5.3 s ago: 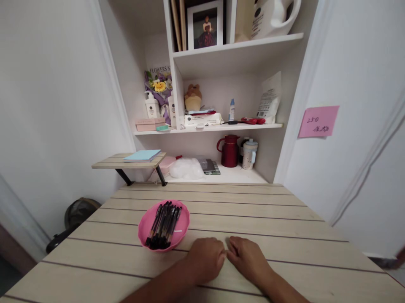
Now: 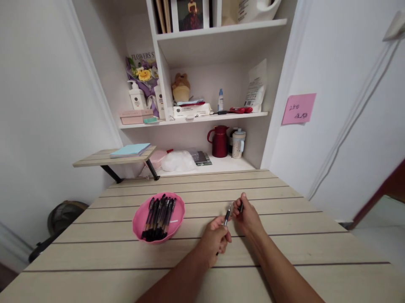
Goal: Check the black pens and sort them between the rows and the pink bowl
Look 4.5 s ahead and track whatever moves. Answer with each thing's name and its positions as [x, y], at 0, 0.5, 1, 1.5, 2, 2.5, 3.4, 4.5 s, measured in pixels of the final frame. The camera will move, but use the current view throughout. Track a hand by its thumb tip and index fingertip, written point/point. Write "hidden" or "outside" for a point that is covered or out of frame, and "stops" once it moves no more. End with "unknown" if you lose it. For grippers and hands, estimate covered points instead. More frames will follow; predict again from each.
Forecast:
black gel pen: [223, 228] [222, 222] [219, 230] [219, 229] [220, 228] [219, 231] [221, 232] [266, 197]
black pen cap: [241, 207] hidden hidden hidden hidden [228, 217] [237, 210] hidden
left hand: [230, 227]/[230, 220] [226, 219]/[224, 221] [223, 216]/[223, 223] [223, 217]/[224, 223] [223, 217]/[223, 223] [223, 216]/[223, 224] [226, 219]/[227, 223] [218, 213]/[225, 215]
right hand: [243, 194]/[240, 204] [227, 200]/[228, 209] [226, 201]/[224, 209] [227, 203]/[224, 208] [225, 205]/[225, 210] [224, 205]/[222, 210] [236, 197]/[233, 197] [266, 195]/[266, 197]

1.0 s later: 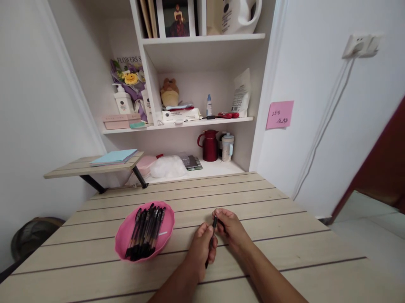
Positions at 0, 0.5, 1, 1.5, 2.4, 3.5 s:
black gel pen: [211, 241] [210, 239] [211, 239] [210, 242] [212, 242] [255, 201]
black pen cap: hidden hidden hidden [219, 226] [228, 217] hidden
left hand: [214, 224]/[215, 232] [215, 226]/[215, 233] [214, 226]/[215, 233] [214, 225]/[215, 233] [217, 228]/[218, 232] [209, 222]/[217, 223]
right hand: [216, 209]/[215, 217] [217, 211]/[214, 216] [215, 213]/[216, 218] [215, 213]/[213, 219] [226, 204]/[223, 204] [255, 199]/[256, 200]

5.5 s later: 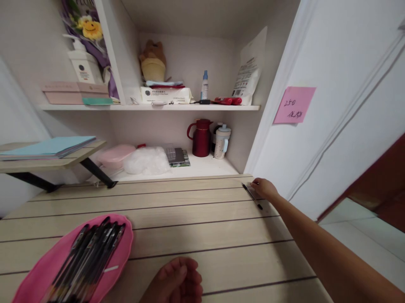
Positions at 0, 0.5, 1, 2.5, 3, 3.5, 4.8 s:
right hand: [252, 185]/[252, 188] [250, 181]/[250, 184] [257, 190]/[256, 191] [265, 201]/[264, 204] [244, 247]/[242, 253] outside/[192, 297] [198, 227]/[196, 241]

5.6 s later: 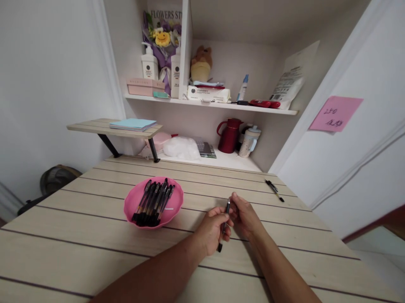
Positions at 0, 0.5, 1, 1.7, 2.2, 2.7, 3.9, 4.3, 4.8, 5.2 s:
black gel pen: [224, 227] [221, 228] [221, 227] [220, 227] [221, 229] [221, 219] stops
black pen cap: [235, 205] [237, 202] [237, 202] [237, 203] [245, 198] hidden hidden hidden hidden hidden
left hand: [231, 217]/[231, 214] [229, 210]/[228, 214] [227, 209]/[227, 214] [227, 208]/[228, 213] [229, 211]/[230, 215] [227, 205]/[229, 208] stops
right hand: [234, 195]/[233, 204] [228, 199]/[227, 204] [229, 198]/[226, 202] [229, 200]/[225, 200] [238, 195]/[238, 195] unknown

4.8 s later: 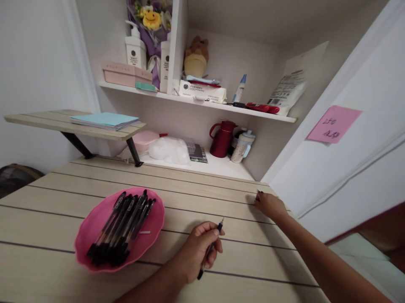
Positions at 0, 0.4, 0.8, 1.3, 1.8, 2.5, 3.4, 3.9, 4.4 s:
black gel pen: [210, 250] [210, 251] [210, 250] [211, 251] [211, 250] [211, 251] [210, 242] [218, 231] [256, 205]
black pen cap: hidden hidden [264, 216] [262, 213] [255, 197] stops
left hand: [219, 231]/[221, 234] [220, 232]/[221, 235] [220, 231]/[221, 235] [220, 232]/[222, 236] [219, 231]/[222, 235] [221, 232]/[222, 235] [213, 225]/[213, 223] [211, 224]/[211, 218] [215, 228]/[216, 224]
right hand: [257, 200]/[258, 203] [260, 210]/[261, 211] [263, 201]/[264, 203] [268, 218]/[268, 219] [261, 199]/[260, 198] [266, 208]/[268, 210] [239, 231]/[247, 244] [224, 250]/[230, 258] [262, 215]/[262, 218]

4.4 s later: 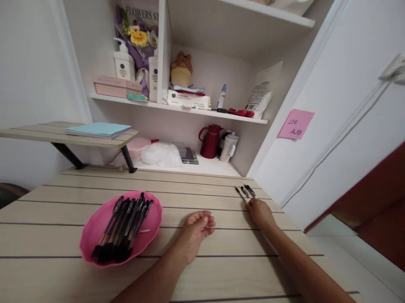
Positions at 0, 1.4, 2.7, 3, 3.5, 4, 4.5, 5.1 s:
black gel pen: hidden hidden [152, 217] [203, 251] [211, 242] [215, 257] [214, 251] [218, 246]
black pen cap: hidden hidden [154, 204] [212, 230] [224, 227] [233, 225] [231, 202] [232, 187]
left hand: [208, 218]/[209, 215] [218, 227]/[217, 222] [154, 216]/[152, 220] [212, 241]/[211, 242] [219, 237]/[221, 236] [222, 247]/[226, 242] [220, 240]/[221, 236] [222, 239]/[224, 236]
right hand: [249, 206]/[250, 209] [226, 234]/[226, 240] [209, 239]/[212, 244] [209, 214]/[205, 219] [216, 212]/[213, 225] [237, 207]/[230, 212] [227, 206]/[227, 205] [233, 188]/[235, 188]

